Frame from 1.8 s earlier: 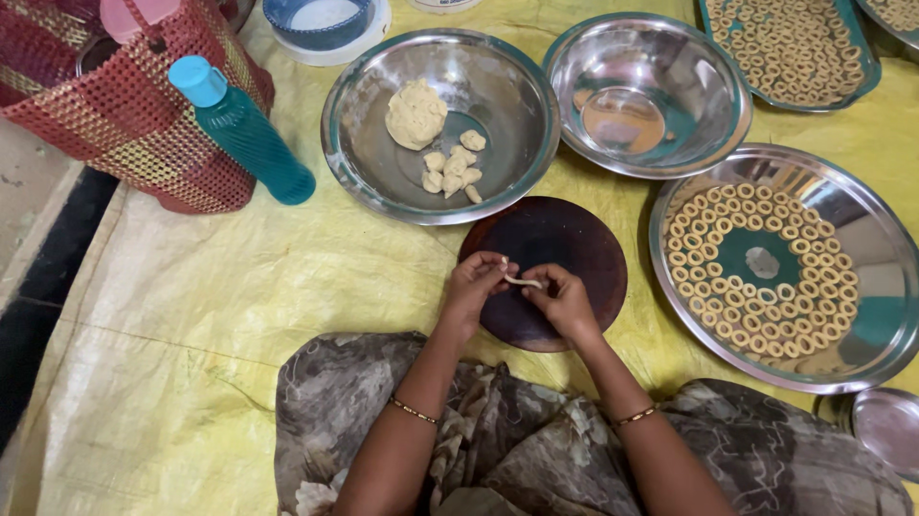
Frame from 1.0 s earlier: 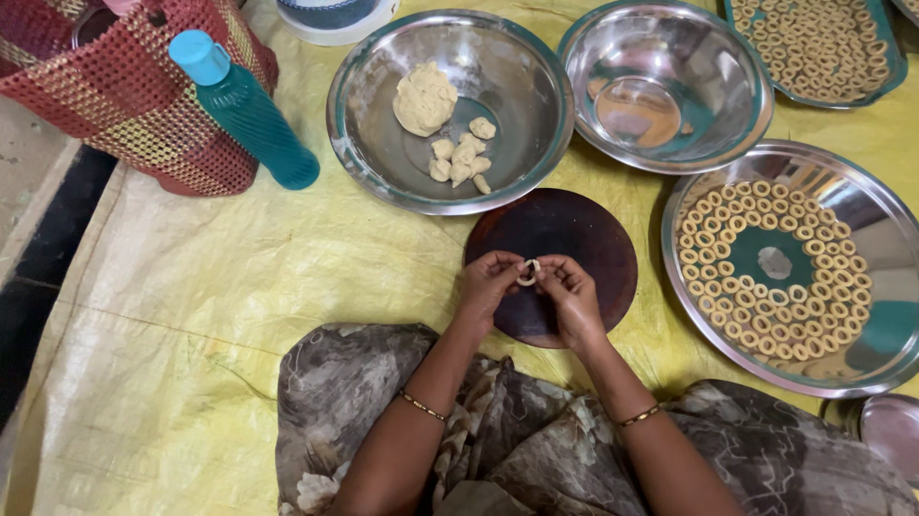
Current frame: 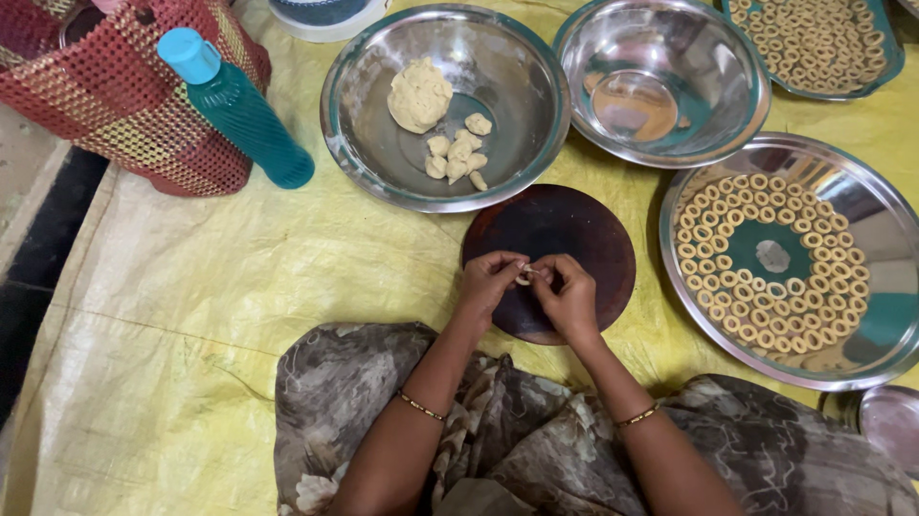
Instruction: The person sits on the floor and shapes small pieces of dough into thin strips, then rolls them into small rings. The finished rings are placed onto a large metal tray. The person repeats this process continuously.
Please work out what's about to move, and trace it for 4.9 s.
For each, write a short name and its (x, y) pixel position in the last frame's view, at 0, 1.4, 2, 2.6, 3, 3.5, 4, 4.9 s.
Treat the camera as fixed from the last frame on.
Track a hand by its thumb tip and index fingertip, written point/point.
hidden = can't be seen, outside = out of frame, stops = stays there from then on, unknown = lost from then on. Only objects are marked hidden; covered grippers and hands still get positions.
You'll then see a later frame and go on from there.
dough strip ring: (524, 274) (510, 257) (506, 256) (519, 259) (531, 268) (537, 275) (528, 269) (527, 278)
left hand: (524, 262)/(527, 261) (525, 269)/(514, 243) (511, 262)/(503, 238) (518, 257)/(523, 243) (515, 259)/(522, 254) (526, 264)/(523, 259) (524, 261)/(525, 255) (529, 266)/(532, 269)
right hand: (535, 274)/(536, 267) (540, 271)/(537, 265) (553, 285)/(541, 274) (529, 278)/(527, 268) (544, 272)/(542, 261) (546, 264)/(554, 253) (542, 268)/(540, 265) (536, 274)/(538, 268)

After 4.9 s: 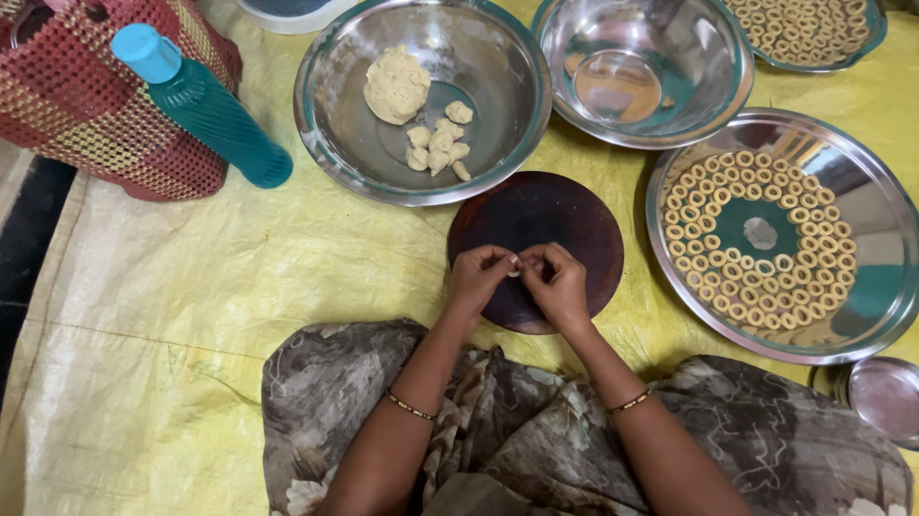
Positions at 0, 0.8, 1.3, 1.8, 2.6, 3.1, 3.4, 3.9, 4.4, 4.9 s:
dough strip ring: (514, 268) (511, 266) (512, 265) (516, 271) (521, 258) (513, 253) (506, 252) (509, 250) (519, 259) (517, 257)
left hand: (516, 256)/(519, 259) (509, 261)/(510, 250) (502, 262)/(508, 252) (515, 268)/(514, 269) (515, 259)/(517, 260) (515, 259)/(511, 261) (503, 252)/(504, 256) (500, 246)/(504, 251) (508, 248)/(517, 257) (511, 250)/(514, 258)
right hand: (522, 264)/(525, 258) (526, 260)/(521, 256) (519, 269)/(521, 252) (525, 269)/(524, 248) (543, 251)/(541, 236) (544, 250)/(542, 240) (545, 250)/(542, 236) (546, 252)/(547, 233) (536, 252)/(529, 240) (529, 254)/(522, 247)

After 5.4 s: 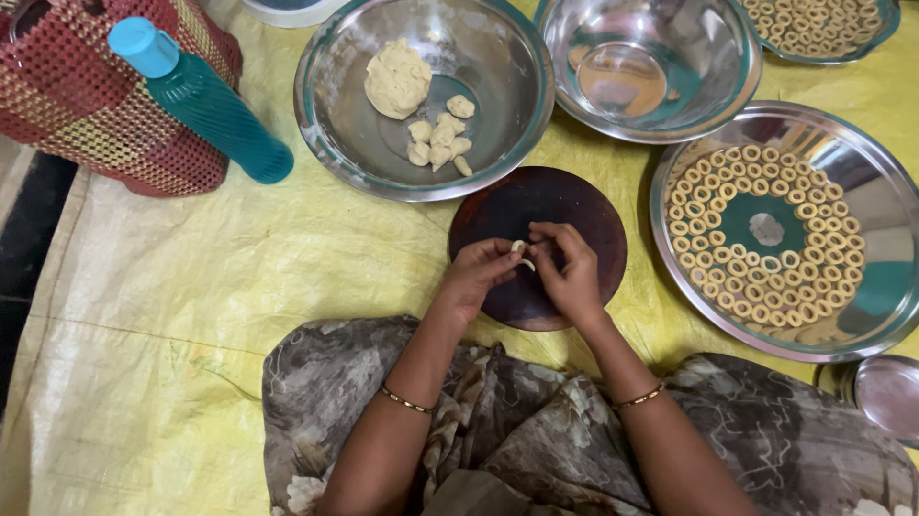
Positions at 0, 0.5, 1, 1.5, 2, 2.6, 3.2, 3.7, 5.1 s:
left hand: (516, 251)/(517, 251) (511, 248)/(514, 250) (510, 246)/(516, 248) (514, 246)/(518, 243) (516, 249)/(519, 242) (509, 243)/(515, 243) (498, 235)/(513, 241) (502, 234)/(516, 240) (517, 249)/(523, 244)

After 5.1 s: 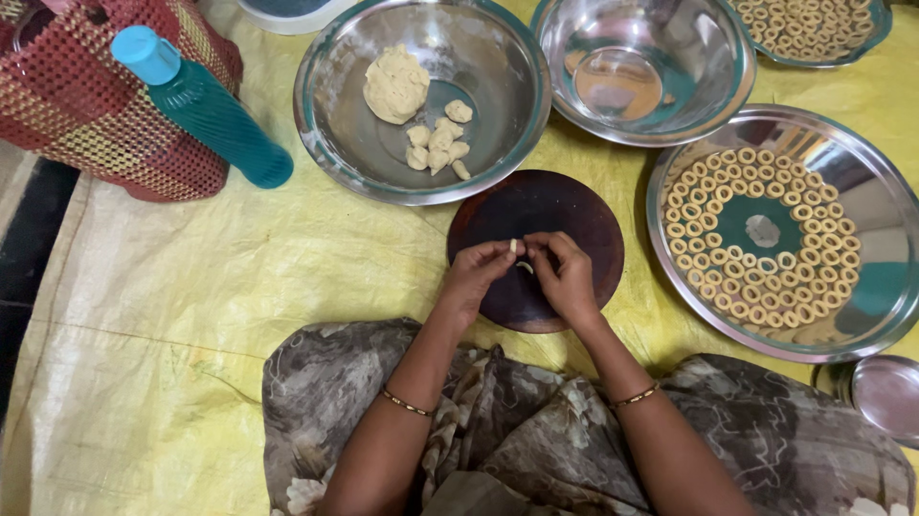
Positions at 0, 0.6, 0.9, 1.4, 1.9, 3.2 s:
dough strip ring: (514, 248) (508, 255) (515, 255) (511, 259) (520, 257) (836, 226)
left hand: (514, 251)/(521, 247) (503, 242)/(515, 252) (508, 243)/(521, 257) (510, 264)/(504, 260) (530, 266)/(520, 258) (497, 253)/(496, 246)
right hand: (533, 251)/(529, 239) (534, 248)/(532, 237) (514, 274)/(515, 242) (510, 280)/(509, 255) (520, 273)/(520, 245) (827, 229)/(843, 217)

